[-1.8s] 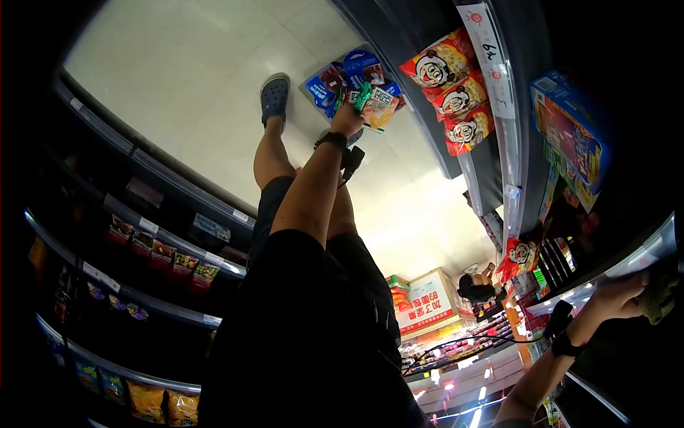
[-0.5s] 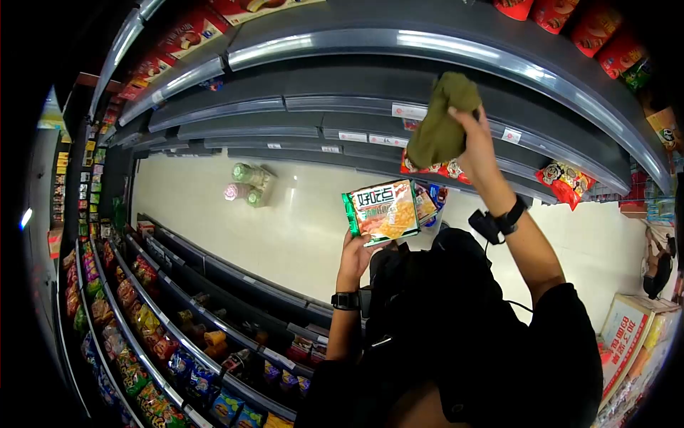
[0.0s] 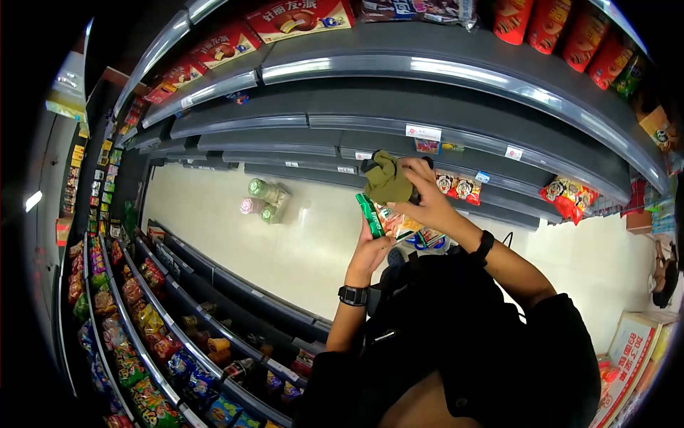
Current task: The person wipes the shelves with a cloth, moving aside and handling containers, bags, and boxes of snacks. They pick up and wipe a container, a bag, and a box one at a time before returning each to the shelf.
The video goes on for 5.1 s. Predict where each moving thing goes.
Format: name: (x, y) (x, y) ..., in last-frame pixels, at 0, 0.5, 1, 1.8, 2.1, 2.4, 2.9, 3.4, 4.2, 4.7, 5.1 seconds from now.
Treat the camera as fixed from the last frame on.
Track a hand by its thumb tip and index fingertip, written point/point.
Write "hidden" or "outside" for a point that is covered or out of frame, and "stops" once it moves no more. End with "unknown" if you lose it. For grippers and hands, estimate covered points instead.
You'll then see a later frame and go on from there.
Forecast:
olive green cloth: (387, 180) (329, 212) (354, 210) (353, 173) (315, 201) (318, 196) (383, 169) (338, 193) (368, 200) (398, 167) (392, 194)
green-edged biscuit pack: (385, 219) (347, 170) (332, 195) (361, 229) (367, 236) (359, 234) (305, 171) (280, 165) (281, 165) (351, 201) (341, 216)
left hand: (391, 238)/(373, 199) (326, 212)/(334, 189) (307, 215)/(321, 194) (316, 226)/(336, 205) (328, 225)/(346, 210) (312, 230)/(330, 214) (270, 205)/(285, 173) (266, 207)/(276, 173) (267, 204)/(273, 175) (305, 215)/(308, 180) (308, 214)/(304, 182)
right hand: (392, 208)/(393, 178) (344, 242)/(343, 214) (369, 224)/(363, 203) (363, 178)/(359, 170) (341, 220)/(337, 203) (346, 209)/(341, 194) (377, 171)/(375, 158) (325, 203)/(324, 185) (368, 209)/(361, 200) (402, 181)/(388, 160) (387, 250)/(382, 212)

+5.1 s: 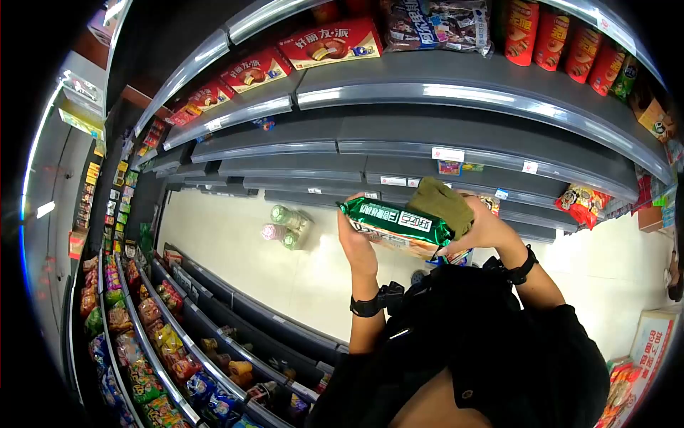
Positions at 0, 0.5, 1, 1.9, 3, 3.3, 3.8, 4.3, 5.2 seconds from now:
olive green cloth: (441, 204) (430, 204) (467, 186) (417, 121) (434, 123) (434, 124) (434, 125) (430, 125) (532, 133)
green-edged biscuit pack: (395, 227) (424, 237) (419, 188) (384, 111) hidden hidden hidden hidden hidden
left hand: (367, 224)/(357, 197) (417, 240)/(398, 204) (397, 179)/(395, 176) (379, 116)/(365, 101) (378, 82)/(375, 76) (379, 83)/(376, 77) (381, 88)/(380, 81) (364, 104)/(363, 96) (446, 266)/(441, 264)
right hand: (441, 254)/(432, 221) (442, 223)/(426, 213) (452, 213)/(452, 190) (411, 134)/(418, 127) (431, 132)/(435, 118) (430, 133)/(434, 119) (430, 132)/(433, 119) (429, 133)/(432, 121) (535, 142)/(534, 130)

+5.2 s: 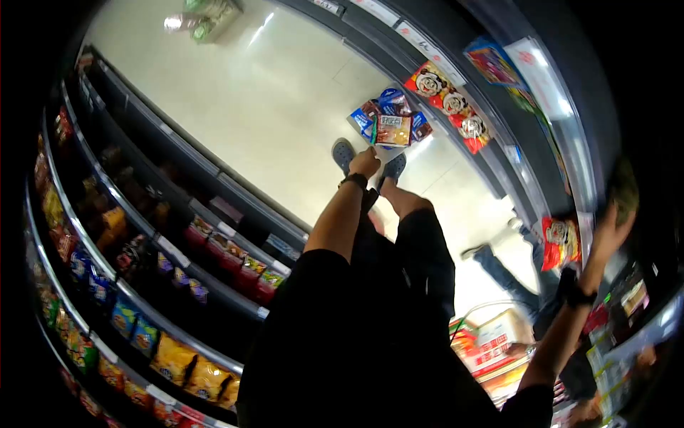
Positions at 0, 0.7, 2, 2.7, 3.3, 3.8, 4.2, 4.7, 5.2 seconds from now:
olive green cloth: (623, 190) (654, 222) (630, 260) outside outside (609, 385) (587, 416) (569, 416) (579, 388)
maroon-edged biscuit pack: (393, 131) (391, 128) (477, 331) outside outside (550, 423) outside (518, 427) outside
left hand: (376, 161)/(372, 152) (392, 139)/(378, 139) (420, 289)/(420, 235) outside/(495, 372) outside/(545, 388) (529, 416)/(559, 365) (519, 413)/(545, 365) (509, 399)/(532, 357) (484, 414)/(511, 369)
right hand: (614, 202)/(626, 192) (628, 220)/(643, 213) (637, 266)/(638, 244) outside outside (594, 402)/(605, 382) (560, 425)/(577, 410) (539, 427)/(554, 412) (560, 402)/(573, 382)

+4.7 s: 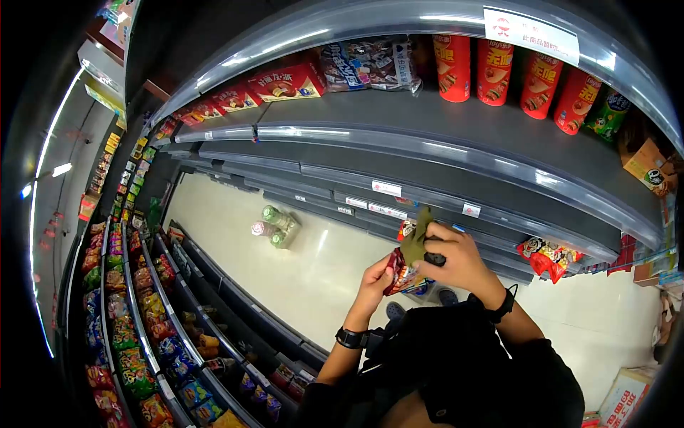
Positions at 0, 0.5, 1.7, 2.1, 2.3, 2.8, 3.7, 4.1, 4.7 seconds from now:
olive green cloth: (416, 238) (427, 234) (405, 251) (404, 264) (401, 271) (386, 278) (377, 246) (371, 179) (385, 161)
maroon-edged biscuit pack: (402, 272) (403, 271) (357, 228) (368, 218) (369, 211) (351, 226) (336, 223) (328, 161) (334, 134)
left hand: (391, 266)/(402, 252) (375, 273)/(390, 260) (351, 258)/(341, 239) (366, 256)/(346, 234) (370, 247)/(351, 229) (341, 250)/(333, 232) (333, 238)/(334, 223) (324, 171)/(325, 160) (324, 136)/(321, 127)
right hand: (418, 265)/(429, 255) (429, 250)/(434, 240) (420, 221)/(396, 225) (414, 230)/(391, 232) (399, 247)/(383, 252) (380, 256)/(369, 263) (363, 240)/(369, 238) (354, 180)/(367, 178) (378, 161)/(390, 159)

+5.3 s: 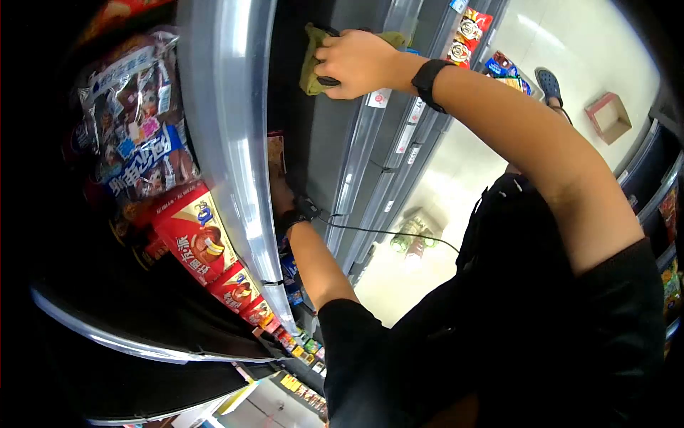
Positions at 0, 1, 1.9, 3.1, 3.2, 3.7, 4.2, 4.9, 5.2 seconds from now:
olive green cloth: (318, 60) (317, 60) hidden outside outside (342, 1) (342, 1) (342, 1) (347, 1)

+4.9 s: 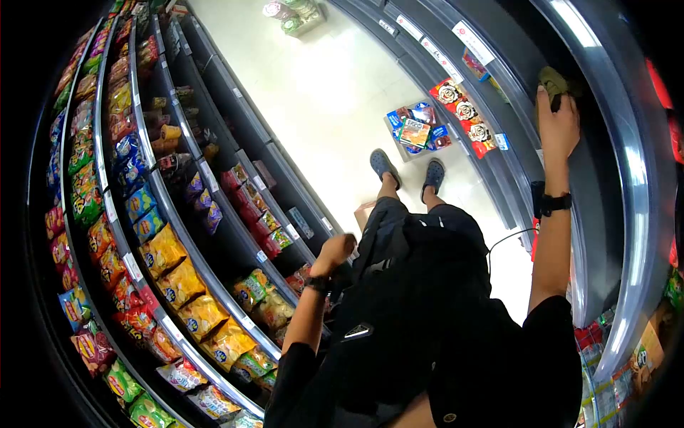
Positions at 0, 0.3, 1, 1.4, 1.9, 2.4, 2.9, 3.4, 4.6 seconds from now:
olive green cloth: (553, 85) (550, 87) (601, 105) (617, 114) (566, 97) (527, 98) (374, 149) (477, 146) (425, 182)
green-edged biscuit pack: (415, 133) (415, 133) (414, 131) (418, 134) (417, 145) (399, 152) (416, 115) (417, 174) (380, 201)
left hand: (355, 242)/(357, 240) (382, 184)/(386, 182) (406, 136)/(395, 129) (409, 136)/(401, 131) (409, 148)/(402, 144) (379, 172)/(372, 140) (346, 143)/(388, 124) (383, 176)/(408, 149) (356, 211)/(373, 170)
right hand: (542, 89)/(558, 91) (536, 92)/(557, 90) (589, 123)/(601, 114) (602, 127)/(614, 123) (554, 103)/(571, 104) (506, 114)/(515, 104) (376, 213)/(390, 183) (440, 173)/(457, 144) (400, 209)/(407, 183)

